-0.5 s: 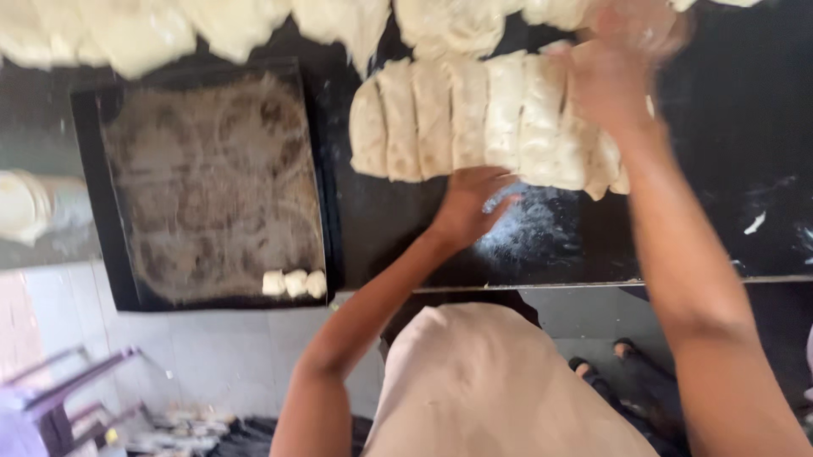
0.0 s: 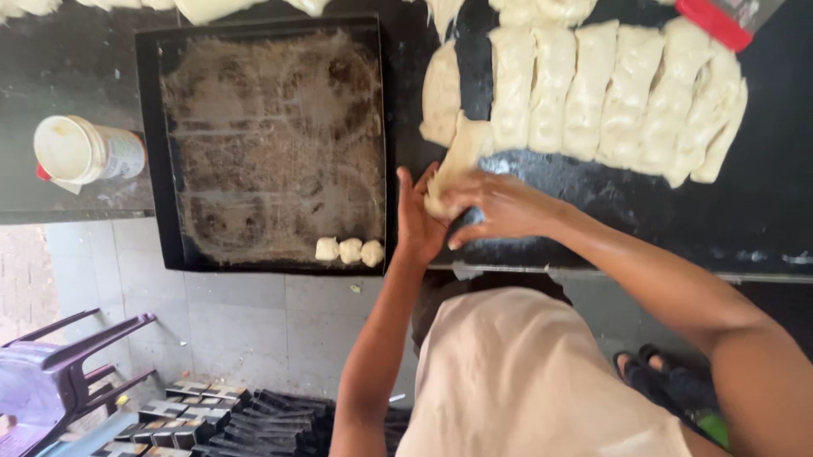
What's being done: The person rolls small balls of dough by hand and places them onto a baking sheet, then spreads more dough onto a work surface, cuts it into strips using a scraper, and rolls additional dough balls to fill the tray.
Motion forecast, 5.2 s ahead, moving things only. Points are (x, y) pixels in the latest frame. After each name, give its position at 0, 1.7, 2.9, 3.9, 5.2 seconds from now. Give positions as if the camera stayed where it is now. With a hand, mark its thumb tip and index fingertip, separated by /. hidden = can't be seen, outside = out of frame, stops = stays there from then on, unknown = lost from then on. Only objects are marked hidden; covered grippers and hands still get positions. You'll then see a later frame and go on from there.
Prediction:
metal dough scraper with red handle: (727, 15) (610, 85) (615, 161) (598, 46) (598, 46)
long dough strip: (459, 161) (558, 157) hidden hidden hidden
small dough piece: hidden hidden (477, 165) (465, 154) (326, 224)
left hand: (414, 170)/(441, 162) (465, 172)/(463, 160) (455, 154)/(463, 129) (466, 160)/(459, 148) (330, 232)/(328, 213)
right hand: (461, 246)/(455, 206) (596, 63)/(607, 45) (662, 111)/(682, 94) (490, 174)/(490, 163) (379, 191)/(368, 182)

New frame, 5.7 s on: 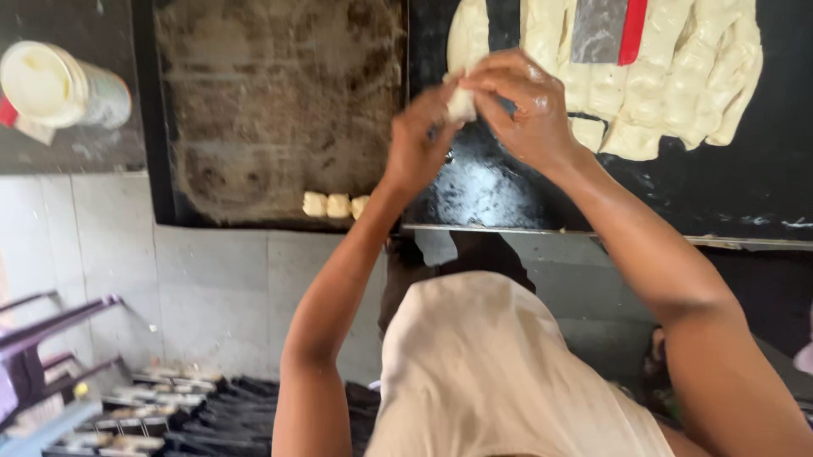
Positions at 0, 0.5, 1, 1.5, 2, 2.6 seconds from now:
small dough piece: (461, 103) (442, 113) (437, 108) (435, 104) (379, 167) (320, 212)
left hand: (467, 134)/(467, 93) (432, 120)/(428, 83) (444, 135)/(446, 97) (441, 98)/(422, 79) (372, 169)/(378, 135) (316, 206)/(312, 180)
right hand: (482, 115)/(469, 97) (456, 119)/(438, 93) (455, 119)/(440, 81) (473, 139)/(465, 140) (401, 149)/(390, 132) (338, 199)/(319, 183)

